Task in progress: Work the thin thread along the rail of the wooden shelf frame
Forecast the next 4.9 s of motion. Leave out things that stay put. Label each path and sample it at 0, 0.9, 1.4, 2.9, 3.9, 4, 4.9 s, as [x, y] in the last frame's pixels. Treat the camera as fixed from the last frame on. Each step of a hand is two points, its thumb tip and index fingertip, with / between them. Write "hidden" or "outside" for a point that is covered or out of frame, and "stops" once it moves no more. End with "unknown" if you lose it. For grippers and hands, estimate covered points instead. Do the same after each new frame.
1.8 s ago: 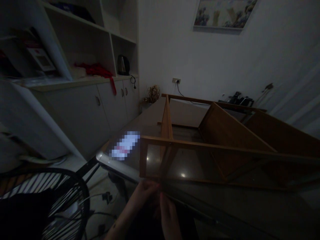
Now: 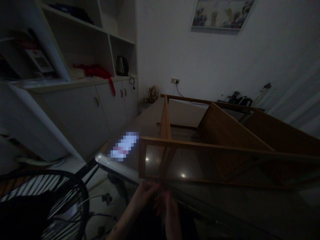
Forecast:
right hand: [169, 192]/[157, 204] [159, 194]/[155, 196] [157, 195]/[151, 202] [165, 193]/[154, 199] [156, 196]/[153, 204] [158, 195]/[154, 207] [161, 194]/[156, 204]

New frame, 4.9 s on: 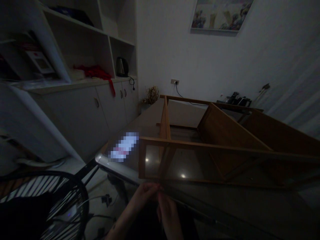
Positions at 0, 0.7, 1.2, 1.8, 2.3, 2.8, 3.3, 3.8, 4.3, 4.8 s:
right hand: [161, 195]/[155, 204] [155, 199]/[154, 204] [160, 197]/[154, 197] [154, 201]/[154, 199] [160, 195]/[155, 198] [160, 196]/[155, 191] [159, 197]/[154, 199] [161, 195]/[154, 197] [154, 198]/[153, 201] [161, 194]/[154, 200]

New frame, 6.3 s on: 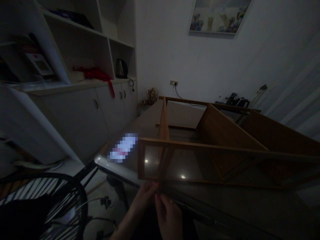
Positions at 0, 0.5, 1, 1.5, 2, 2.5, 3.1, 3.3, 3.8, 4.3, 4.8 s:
right hand: [158, 197]/[154, 202] [153, 200]/[158, 194] [156, 199]/[154, 200] [159, 199]/[154, 198] [158, 199]/[155, 200] [159, 198]/[155, 200] [158, 198]/[154, 198] [158, 198]/[154, 198] [157, 198]/[153, 197] [160, 197]/[162, 186] [157, 198]/[157, 198]

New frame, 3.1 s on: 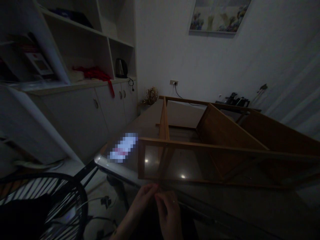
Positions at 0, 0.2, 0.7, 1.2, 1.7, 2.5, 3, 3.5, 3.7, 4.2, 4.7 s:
right hand: [158, 198]/[154, 198] [158, 198]/[154, 198] [157, 198]/[153, 197] [160, 197]/[162, 186] [157, 197]/[157, 198] [155, 204]/[152, 196] unknown

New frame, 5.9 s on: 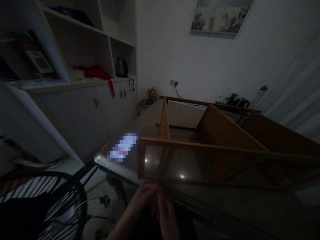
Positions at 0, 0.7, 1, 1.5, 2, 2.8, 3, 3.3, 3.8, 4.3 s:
right hand: [155, 208]/[157, 197] [157, 195]/[155, 192] [158, 199]/[154, 201] [154, 198]/[149, 199] [157, 196]/[151, 202] [157, 195]/[154, 192] [156, 195]/[154, 199] [157, 203]/[158, 197] [156, 198]/[151, 195] [155, 196]/[149, 203]

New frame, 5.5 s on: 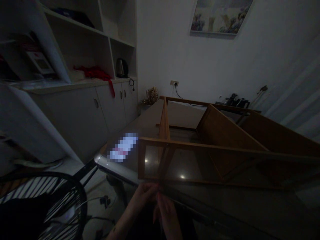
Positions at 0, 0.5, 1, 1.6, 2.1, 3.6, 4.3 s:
right hand: [160, 194]/[155, 211] [157, 195]/[152, 200] [159, 197]/[155, 197] [160, 194]/[152, 199] [156, 196]/[153, 194] [159, 196]/[154, 198] [157, 196]/[152, 199]

